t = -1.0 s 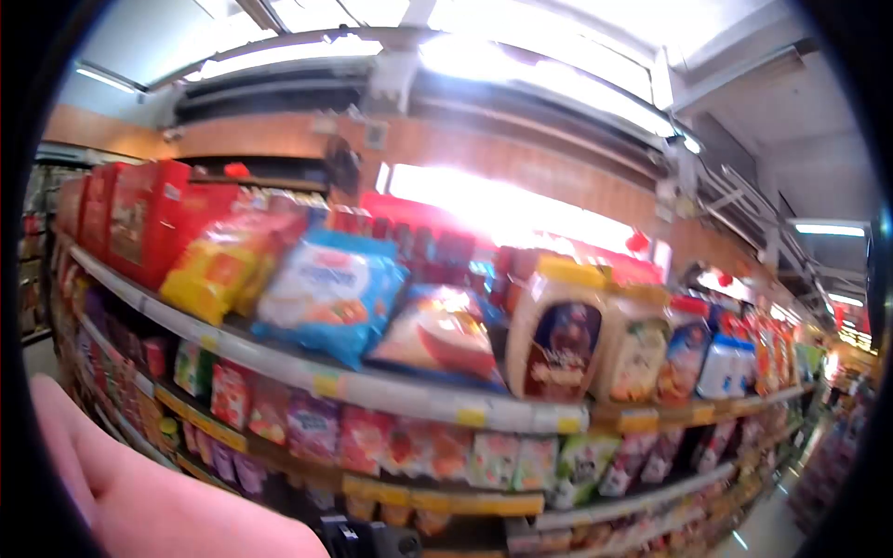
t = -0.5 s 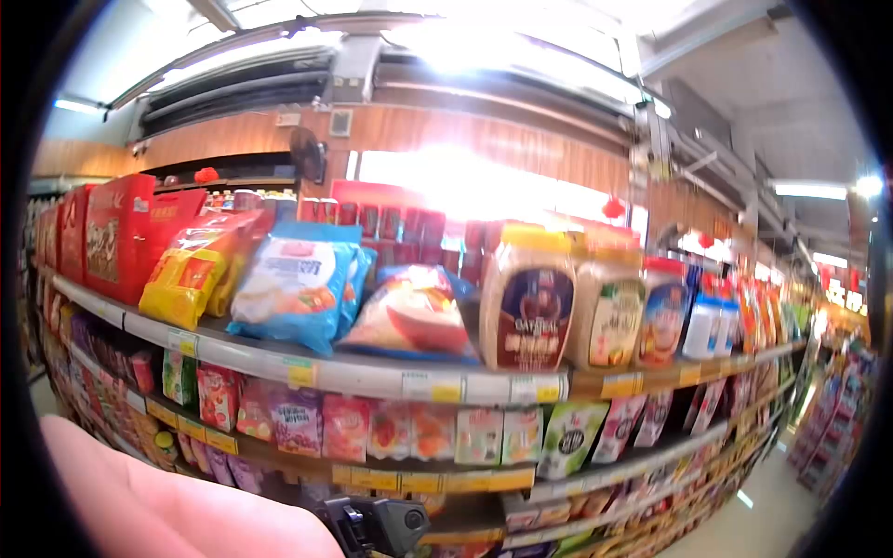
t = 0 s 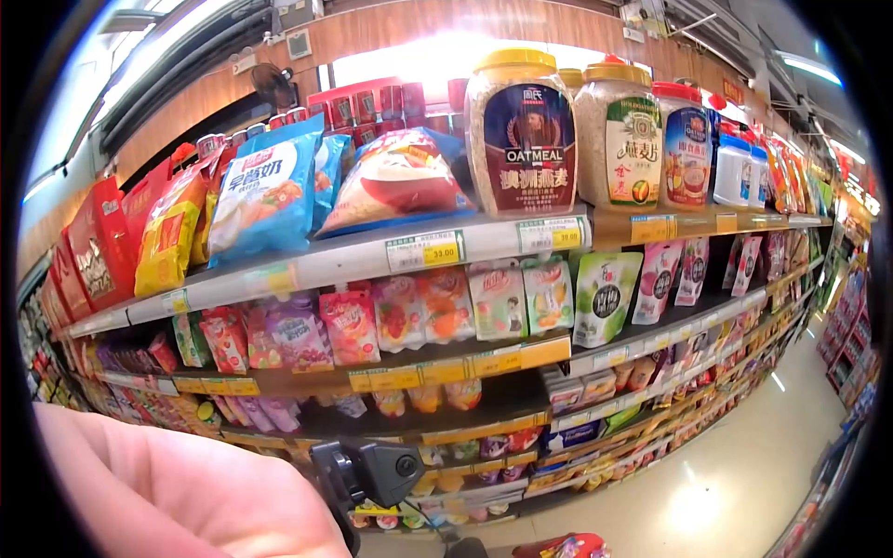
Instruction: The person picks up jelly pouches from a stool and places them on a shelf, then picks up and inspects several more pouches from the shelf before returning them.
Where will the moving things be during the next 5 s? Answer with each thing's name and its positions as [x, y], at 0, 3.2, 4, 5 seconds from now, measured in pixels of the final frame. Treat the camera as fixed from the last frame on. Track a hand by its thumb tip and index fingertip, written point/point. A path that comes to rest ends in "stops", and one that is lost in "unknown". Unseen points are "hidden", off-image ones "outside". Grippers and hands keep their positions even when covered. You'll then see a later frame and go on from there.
blue and yellow jelly pouch: hidden [450, 557] outside [498, 550]
left hand: [378, 556]/[393, 491] outside outside/[465, 549] [468, 557]/[464, 542]
right hand: [589, 507]/[602, 496] outside/[482, 556] [521, 554]/[527, 547] [543, 547]/[541, 543]

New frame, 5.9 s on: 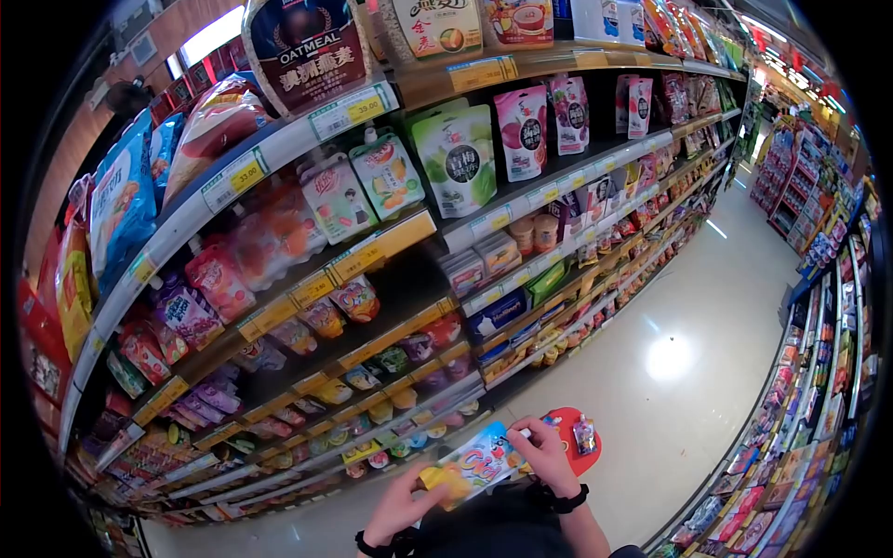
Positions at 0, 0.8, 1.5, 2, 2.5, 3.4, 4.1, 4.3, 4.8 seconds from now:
blue and yellow jelly pouch: [473, 465] [476, 467] [485, 469] [468, 470] [488, 465] [430, 460] [418, 445] [404, 375] [402, 278]
left hand: [446, 489]/[441, 469] [457, 495]/[447, 478] [475, 500]/[457, 477] [460, 502]/[443, 485] [478, 498]/[461, 478] [418, 492]/[409, 486] [360, 519]/[365, 507] [351, 513]/[356, 502] [350, 474]/[356, 467]
right hand: [509, 437]/[508, 433] [504, 434]/[503, 434] [514, 431]/[513, 430] [490, 430]/[490, 429] [516, 427]/[513, 426] [452, 431]/[450, 408] [414, 458]/[423, 433] [409, 379]/[413, 363] [398, 264]/[406, 259]

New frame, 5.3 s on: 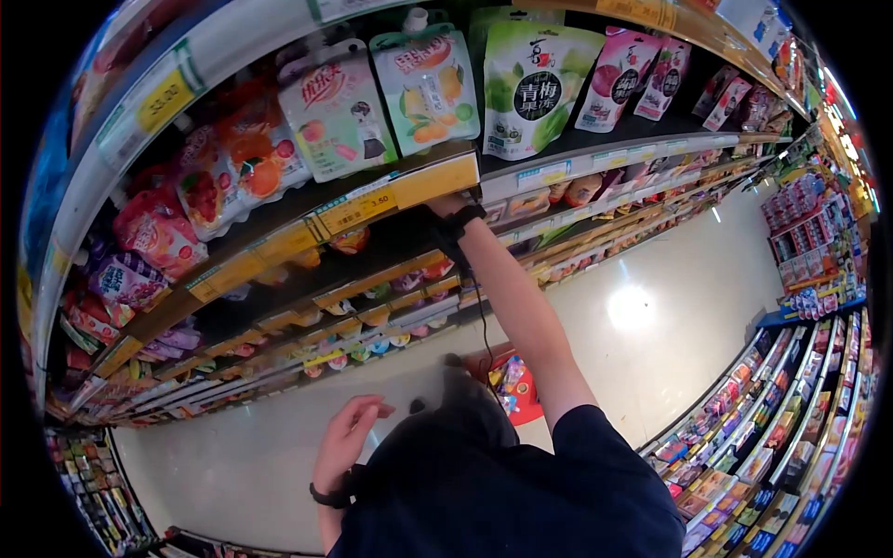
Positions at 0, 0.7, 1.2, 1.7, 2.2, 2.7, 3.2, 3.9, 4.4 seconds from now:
blue and yellow jelly pouch: hidden [504, 404] [504, 404] [504, 404] [508, 406] [502, 414] [523, 406] [480, 415] [409, 469]
left hand: [372, 410]/[382, 401] [369, 445]/[376, 435] [354, 461]/[362, 454] [405, 447]/[405, 443] [395, 442]/[395, 442] [398, 439]/[399, 439] [396, 442]/[394, 438] [409, 452]/[404, 434] [426, 487]/[414, 446]
right hand: [399, 177]/[410, 156] [391, 178]/[400, 150] [511, 371]/[514, 365] [500, 438]/[501, 438] [500, 398]/[494, 401] [497, 413]/[502, 414] [515, 412]/[521, 415] [482, 424]/[487, 407] [468, 446]/[462, 436]

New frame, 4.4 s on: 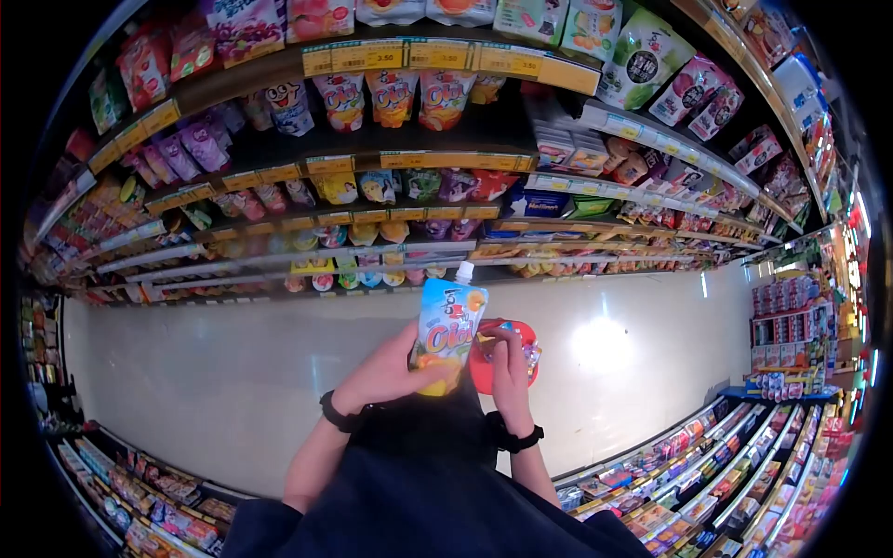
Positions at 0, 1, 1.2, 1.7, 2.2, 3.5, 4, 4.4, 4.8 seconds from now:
blue and yellow jelly pouch: [446, 335] [437, 335] [445, 339] [439, 326] [400, 321] [417, 307] [394, 316] [366, 304] [371, 304]
left hand: [450, 372]/[444, 324] [444, 384]/[435, 316] [446, 400]/[432, 338] [440, 381]/[435, 320] [405, 363]/[399, 309] [400, 327]/[412, 314] [382, 306]/[393, 301] [355, 293]/[364, 287] [361, 294]/[368, 281]
right hand: [496, 345]/[487, 337] [462, 318]/[455, 297] [475, 323]/[467, 309] [462, 352]/[455, 327] [419, 353]/[411, 336] [429, 347]/[432, 314] [411, 341]/[400, 319] [382, 334]/[378, 317] [390, 333]/[385, 316]

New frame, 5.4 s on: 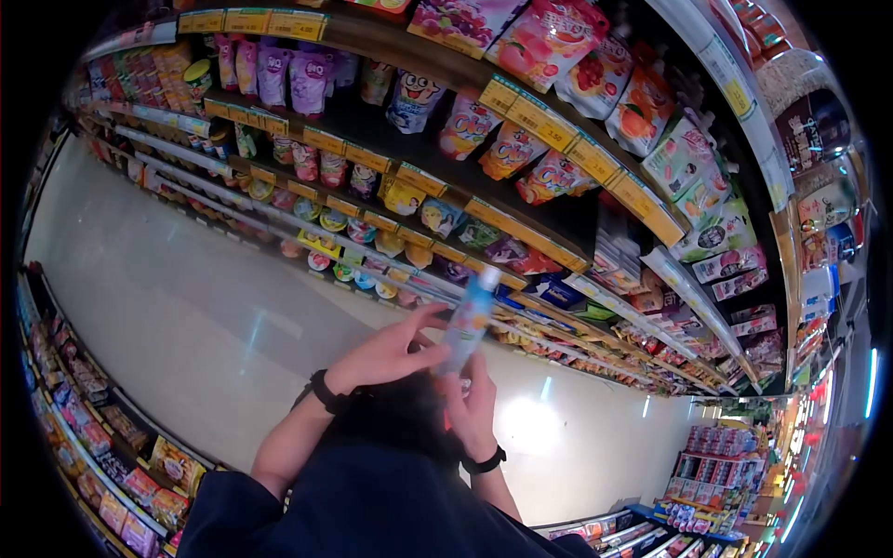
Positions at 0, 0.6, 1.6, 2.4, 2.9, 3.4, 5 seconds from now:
blue and yellow jelly pouch: [467, 325] [424, 322] [451, 361] [578, 284] [599, 212] [586, 199] [587, 196]
left hand: [442, 348]/[446, 314] [439, 338]/[443, 320] [448, 372]/[459, 347] [435, 353]/[445, 344] [411, 327]/[422, 321] [411, 311]/[420, 307] [457, 367]/[452, 368]
right hand: [447, 373]/[460, 351] [450, 387]/[452, 367] [449, 391]/[474, 357] [561, 306]/[584, 288] [596, 223]/[611, 211] [583, 209]/[595, 192] [394, 457]/[390, 457]

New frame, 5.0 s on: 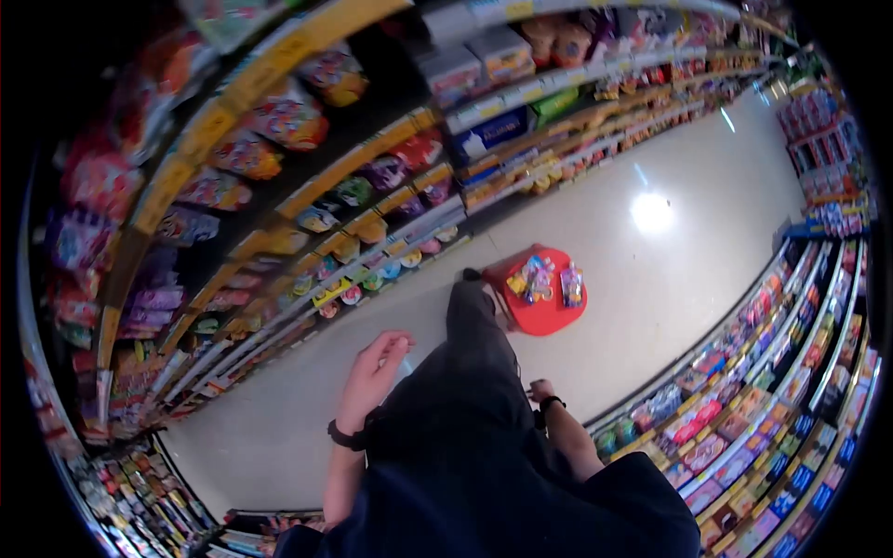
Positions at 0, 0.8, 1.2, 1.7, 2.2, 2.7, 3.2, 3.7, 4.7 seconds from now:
blue and yellow jelly pouch: [523, 275] [525, 231] [514, 237] [516, 264] [471, 275] [352, 345] [404, 374] [391, 279] [240, 407]
left hand: [401, 342]/[410, 339] [409, 346]/[411, 348] [406, 344]/[408, 349] [415, 339]/[418, 341] [426, 325]/[434, 300] [423, 391]/[405, 318] [386, 382]/[398, 344] [418, 336]/[399, 288] [327, 379]/[329, 333]
right hand: [528, 382]/[527, 384] [519, 274]/[527, 281] [510, 278]/[522, 288] [509, 311]/[510, 313] [499, 328]/[497, 311] [473, 330]/[461, 301] [445, 356]/[447, 329] [468, 300]/[469, 258] [355, 336]/[364, 293]

